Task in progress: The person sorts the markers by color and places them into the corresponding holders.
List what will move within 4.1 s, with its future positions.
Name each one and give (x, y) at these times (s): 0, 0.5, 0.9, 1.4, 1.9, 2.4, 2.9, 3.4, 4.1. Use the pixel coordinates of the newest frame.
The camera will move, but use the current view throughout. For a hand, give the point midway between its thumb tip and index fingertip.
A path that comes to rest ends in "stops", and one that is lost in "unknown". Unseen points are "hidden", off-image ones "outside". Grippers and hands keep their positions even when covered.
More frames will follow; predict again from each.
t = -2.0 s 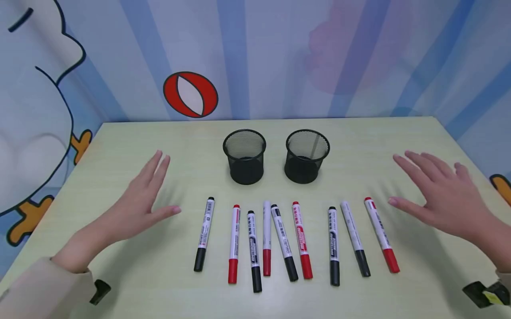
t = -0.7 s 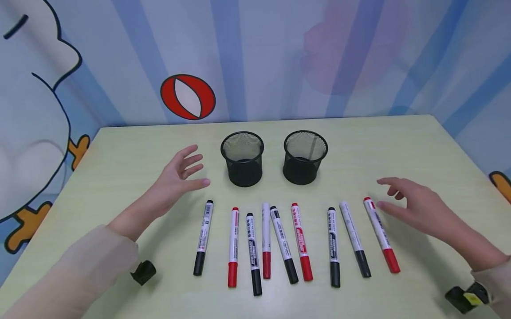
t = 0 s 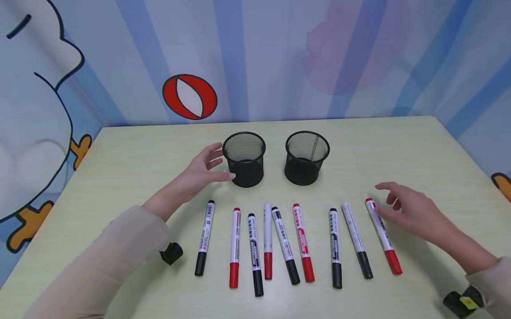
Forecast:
white marker with red cap: (383, 236) (383, 236) (383, 236) (382, 236) (384, 235) (385, 234) (387, 228) (392, 208) (384, 189)
left hand: (229, 158) (235, 157) (237, 156) (238, 155) (241, 155) stops
right hand: (365, 197) (364, 200) (362, 203) (358, 205) (359, 203) (359, 202) (362, 195) (369, 176) (365, 157)

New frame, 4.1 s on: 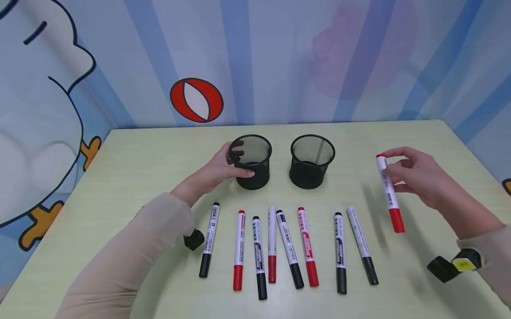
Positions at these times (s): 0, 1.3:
white marker with red cap: (390, 193) (350, 155)
right hand: (371, 161) (337, 127)

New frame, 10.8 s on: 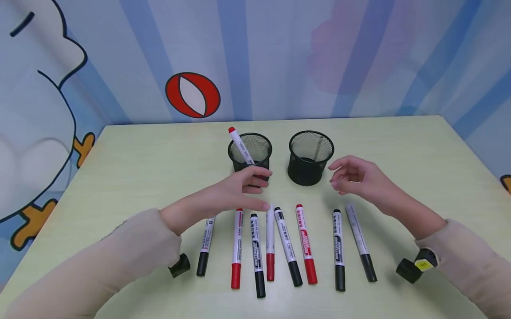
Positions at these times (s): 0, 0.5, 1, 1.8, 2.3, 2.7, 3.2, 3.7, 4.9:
white marker with black cap: (361, 243) (361, 243) (361, 243) (361, 243) (361, 243) (360, 244) (367, 243) (363, 229) (366, 154)
left hand: (268, 187) (287, 177) (290, 166) (296, 155) (296, 153) (298, 157) (301, 155) stops
right hand: (324, 176) (334, 181) (343, 185) (342, 196) (340, 203) (338, 208) (339, 209) (342, 194) (355, 126)

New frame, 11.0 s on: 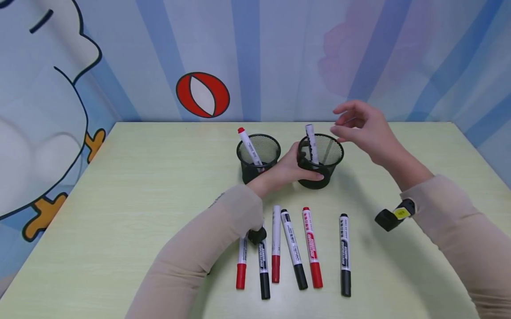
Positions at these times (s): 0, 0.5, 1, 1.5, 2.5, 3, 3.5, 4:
right hand: (326, 124) (334, 127) (342, 137) (345, 148) (338, 181) (338, 193) (336, 207) (332, 216)

